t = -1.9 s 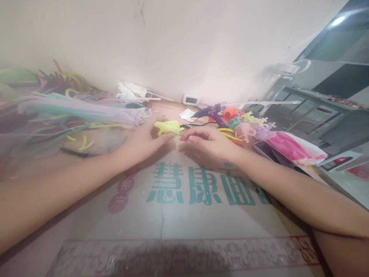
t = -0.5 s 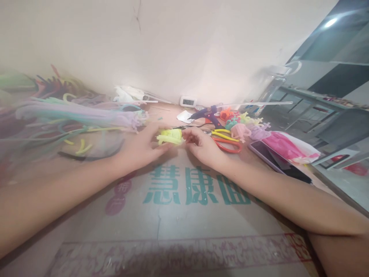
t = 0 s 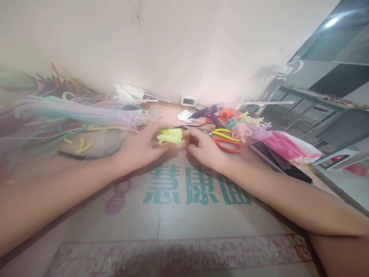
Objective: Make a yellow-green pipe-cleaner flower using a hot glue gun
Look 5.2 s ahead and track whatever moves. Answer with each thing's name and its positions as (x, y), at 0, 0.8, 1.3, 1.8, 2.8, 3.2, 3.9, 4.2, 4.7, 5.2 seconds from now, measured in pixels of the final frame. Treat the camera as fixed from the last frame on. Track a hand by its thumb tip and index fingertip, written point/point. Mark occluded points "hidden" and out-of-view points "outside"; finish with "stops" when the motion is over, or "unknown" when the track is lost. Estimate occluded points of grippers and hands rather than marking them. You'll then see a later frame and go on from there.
yellow-green pipe-cleaner flower: (172, 136) (172, 137) (173, 139) (172, 139) (171, 139) (170, 137) (170, 138) (172, 140) (176, 135) (177, 142)
left hand: (175, 144)/(172, 129) (173, 144)/(172, 129) (175, 147)/(173, 135) (176, 147)/(173, 134) (174, 147)/(172, 129) (172, 146)/(172, 130) (175, 146)/(172, 131) (175, 149)/(175, 133) (170, 139)/(168, 130) (173, 146)/(174, 144)
right hand: (191, 149)/(182, 142) (184, 144)/(179, 140) (176, 147)/(178, 148) (178, 146)/(178, 149) (176, 149)/(179, 149) (179, 142)/(178, 154) (177, 146)/(180, 153) (174, 150)/(175, 150) (177, 147)/(179, 150) (180, 142)/(177, 126)

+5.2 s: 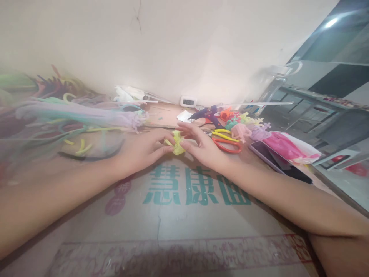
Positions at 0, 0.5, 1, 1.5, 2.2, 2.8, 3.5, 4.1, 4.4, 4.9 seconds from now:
dark blue hot glue gun: (207, 114) (207, 114) (207, 114) (207, 114) (204, 113) (208, 113) (211, 111) (205, 121) (205, 125) (204, 128)
left hand: (173, 147)/(174, 145) (165, 131)/(167, 138) (174, 142)/(166, 156) (176, 144)/(171, 153) (176, 146)/(167, 155) (176, 145)/(167, 155) (176, 144)/(169, 156) (171, 141)/(164, 151) stops
right hand: (180, 143)/(177, 126) (177, 149)/(175, 137) (175, 151)/(177, 140) (175, 151)/(177, 142) (209, 106)/(216, 122) (213, 120)/(218, 117) (211, 121)/(211, 116) (208, 122)/(201, 138) (209, 124)/(206, 143) (204, 128)/(206, 145)

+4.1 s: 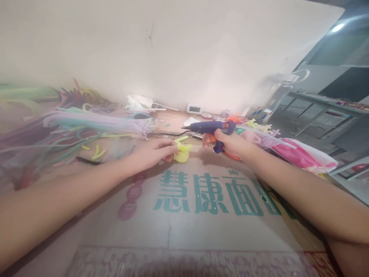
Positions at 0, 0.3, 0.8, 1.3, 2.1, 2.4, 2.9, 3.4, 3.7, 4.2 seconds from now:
dark blue hot glue gun: (212, 129) (213, 133) (211, 135) stops
right hand: (216, 130)/(209, 145) (217, 131)/(213, 150) (212, 135)/(214, 152) (213, 137)/(217, 154) (213, 137)/(218, 151) stops

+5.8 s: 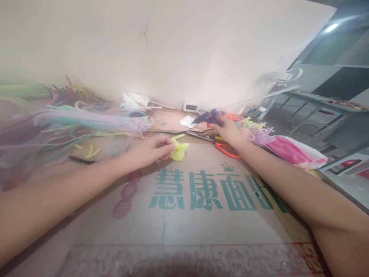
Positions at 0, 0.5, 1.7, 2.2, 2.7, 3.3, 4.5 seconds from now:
left hand: (177, 147)/(169, 154) (177, 146)/(169, 154) (177, 148)/(169, 156) (177, 149)/(171, 156) (174, 150)/(169, 156) (171, 152)/(166, 159) (176, 149)/(166, 157)
right hand: (210, 125)/(211, 119) (212, 126)/(211, 118) (181, 162)/(172, 141) stops

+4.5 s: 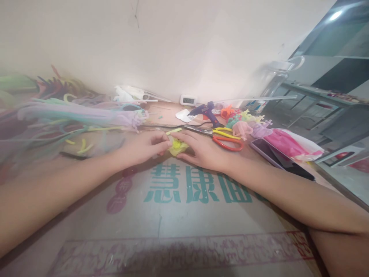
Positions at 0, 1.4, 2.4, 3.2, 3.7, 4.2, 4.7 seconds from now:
left hand: (172, 144)/(163, 152) (170, 145)/(165, 149) (174, 145)/(167, 149) (174, 143)/(167, 149) (174, 144)/(166, 150) (172, 140)/(167, 143) (176, 149)/(181, 128)
right hand: (178, 156)/(168, 135) (178, 155)/(171, 136) (178, 155)/(171, 137) (178, 155)/(171, 137) (178, 155)/(171, 137) (178, 154)/(171, 136) (180, 151)/(175, 129)

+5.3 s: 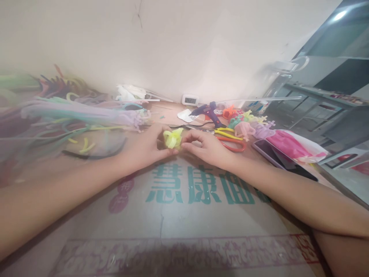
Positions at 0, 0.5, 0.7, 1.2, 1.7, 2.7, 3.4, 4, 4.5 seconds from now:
right hand: (183, 144)/(182, 146) (179, 141)/(181, 143) (181, 136)/(184, 138) (178, 141)/(181, 146) (177, 145)/(182, 147) (178, 145)/(184, 148) (177, 141)/(181, 143) stops

